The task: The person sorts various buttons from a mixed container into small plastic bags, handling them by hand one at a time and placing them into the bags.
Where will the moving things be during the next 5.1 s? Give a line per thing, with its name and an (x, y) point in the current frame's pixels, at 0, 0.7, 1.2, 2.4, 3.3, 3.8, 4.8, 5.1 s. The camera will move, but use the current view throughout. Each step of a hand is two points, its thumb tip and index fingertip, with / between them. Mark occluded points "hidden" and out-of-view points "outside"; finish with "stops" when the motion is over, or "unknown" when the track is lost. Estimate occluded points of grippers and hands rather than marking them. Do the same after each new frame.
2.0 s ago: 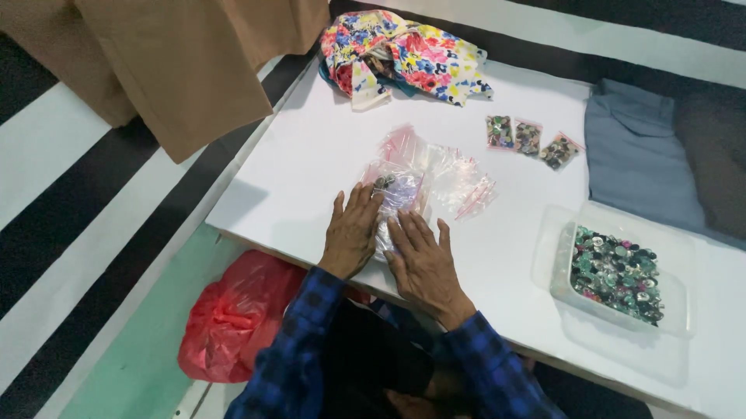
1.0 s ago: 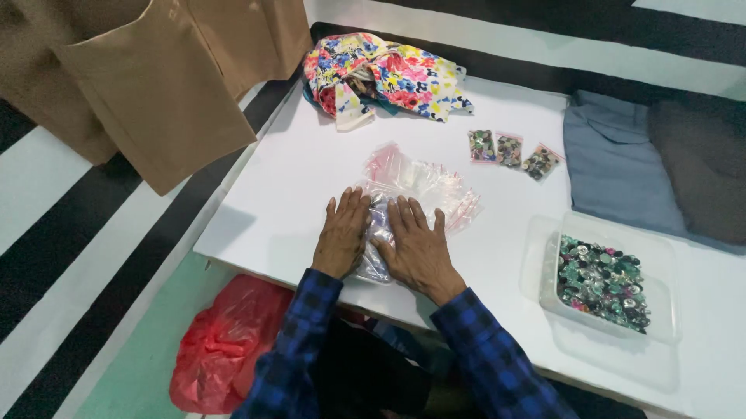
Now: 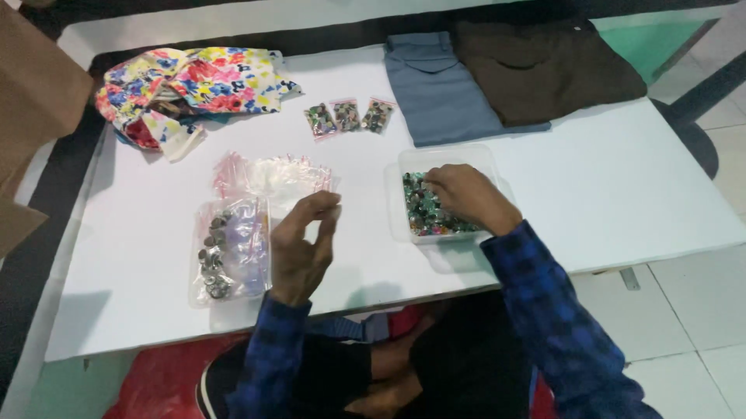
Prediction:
left hand: (341, 208)/(341, 199) (426, 189)/(426, 191) (431, 184)/(432, 174) (438, 186)/(443, 179) (436, 187)/(444, 167) (416, 179)/(427, 168) (420, 187)/(430, 183) (420, 184)/(428, 181)
right hand: (432, 185)/(426, 179) (453, 181)/(440, 178) (446, 175)/(436, 174) (451, 184)/(447, 162) (451, 180)/(447, 168) (457, 169)/(457, 177) (451, 181)/(450, 177) (448, 188)/(447, 181)

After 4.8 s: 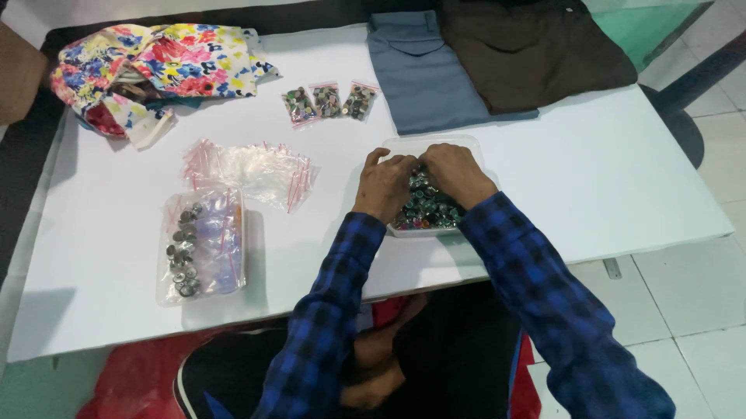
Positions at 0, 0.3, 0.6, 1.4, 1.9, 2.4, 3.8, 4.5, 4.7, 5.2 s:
left hand: (402, 175)/(412, 171) (402, 173)/(410, 170) (403, 171)/(413, 163) (403, 173)/(411, 159) (395, 167)/(406, 152) (415, 175)/(417, 164) (410, 168)/(409, 167) (410, 164)/(408, 163) stops
right hand: (434, 170)/(433, 165) (431, 177)/(430, 169) (428, 175)/(428, 170) (423, 170)/(417, 164) (416, 182)/(415, 180) (419, 168)/(413, 162) (426, 181)/(426, 170) (419, 174)/(417, 175) (423, 163)/(414, 163) (429, 161)/(424, 153)

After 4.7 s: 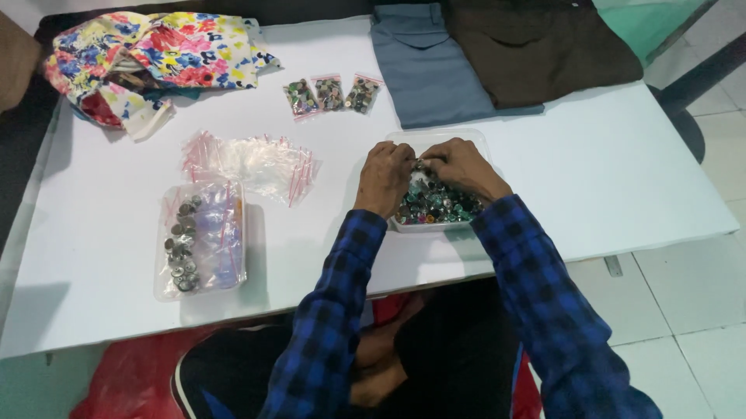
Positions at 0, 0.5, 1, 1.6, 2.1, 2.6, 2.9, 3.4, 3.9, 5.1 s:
small black button: hidden hidden hidden (413, 142) (417, 149) (417, 146) (416, 147) (321, 212) (325, 222) hidden
small black button: hidden hidden hidden (421, 152) (423, 151) (423, 146) (421, 148) (333, 213) (332, 220) hidden
left hand: (414, 163)/(412, 159) (415, 158)/(415, 157) (415, 153)/(413, 155) (409, 141)/(410, 136) (417, 150)/(421, 145) (415, 146)/(415, 145) (414, 147)/(414, 145) (317, 214)/(317, 213) (325, 226)/(325, 218) (360, 218)/(361, 205)
right hand: (427, 162)/(419, 162) (434, 159)/(428, 151) (425, 169)/(419, 162) (425, 153)/(424, 145) (420, 158)/(420, 141) (422, 156)/(422, 144) (422, 157)/(418, 138) (338, 213)/(335, 208) (334, 222)/(337, 214) (381, 228)/(375, 218)

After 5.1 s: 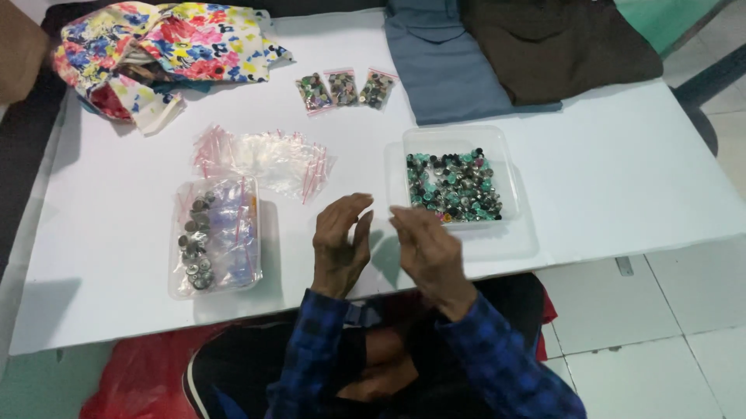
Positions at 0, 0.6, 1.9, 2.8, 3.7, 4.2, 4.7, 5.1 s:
small black button: hidden hidden hidden hidden hidden (428, 141) (347, 218) (342, 225)
small black button: hidden hidden hidden hidden hidden (434, 142) (354, 218) (348, 224)
left hand: (371, 214)/(373, 200) (420, 164)/(426, 160) (421, 159)/(418, 156) (423, 157)/(421, 155) (422, 155)/(419, 153) (430, 145)/(425, 143) (353, 224)/(346, 216) (338, 226)/(339, 224)
right hand: (393, 224)/(387, 213) (440, 173)/(435, 161) (447, 166)/(451, 158) (439, 163)/(437, 160) (446, 157)/(442, 153) (434, 156)/(435, 134) (358, 218)/(349, 220) (351, 226)/(348, 225)

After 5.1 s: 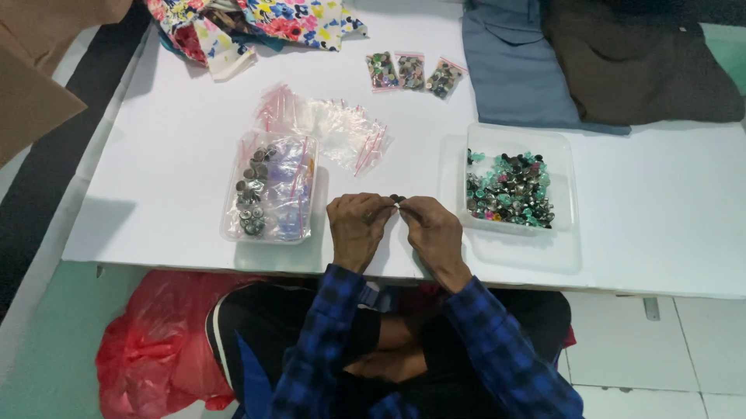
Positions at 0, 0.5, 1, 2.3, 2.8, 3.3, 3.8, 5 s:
left hand: (391, 206)/(393, 204) (394, 210)/(388, 196) (393, 211)/(388, 194) (490, 162)/(495, 161) (502, 163)/(507, 148) (500, 162)/(511, 154) stops
right hand: (404, 209)/(402, 207) (409, 211)/(412, 193) (405, 210)/(409, 191) (516, 174)/(513, 162) (524, 159)/(516, 147) (538, 167)/(530, 161) (529, 165)/(516, 168) (532, 158)/(523, 155)

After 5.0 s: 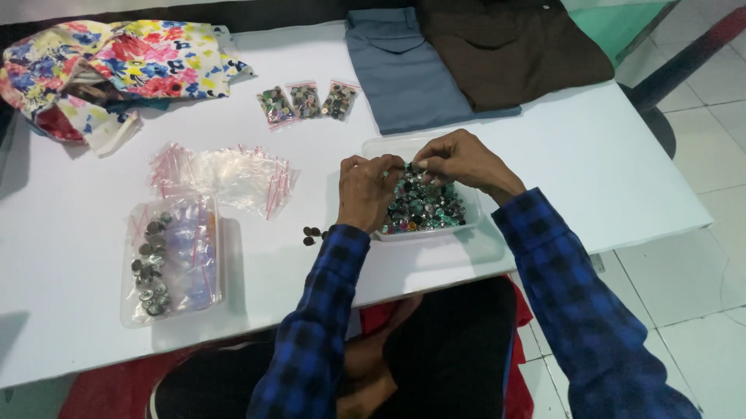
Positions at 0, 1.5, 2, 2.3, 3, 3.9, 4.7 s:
small black button: (401, 170) (306, 255) (306, 255) (306, 250) hidden hidden (319, 249)
small black button: (413, 168) (315, 253) (319, 251) (320, 248) hidden hidden hidden
left hand: (400, 172)/(403, 167) (310, 258)/(306, 252) (309, 257)/(298, 247) (309, 253)/(302, 244) (324, 249)/(318, 237) (388, 177)/(398, 166) (416, 182)/(423, 174)
right hand: (421, 165)/(413, 163) (323, 251)/(318, 250) (325, 252)/(328, 233) (323, 250)/(323, 232) (347, 264)/(348, 251) (423, 182)/(420, 176) (426, 175)/(421, 170)

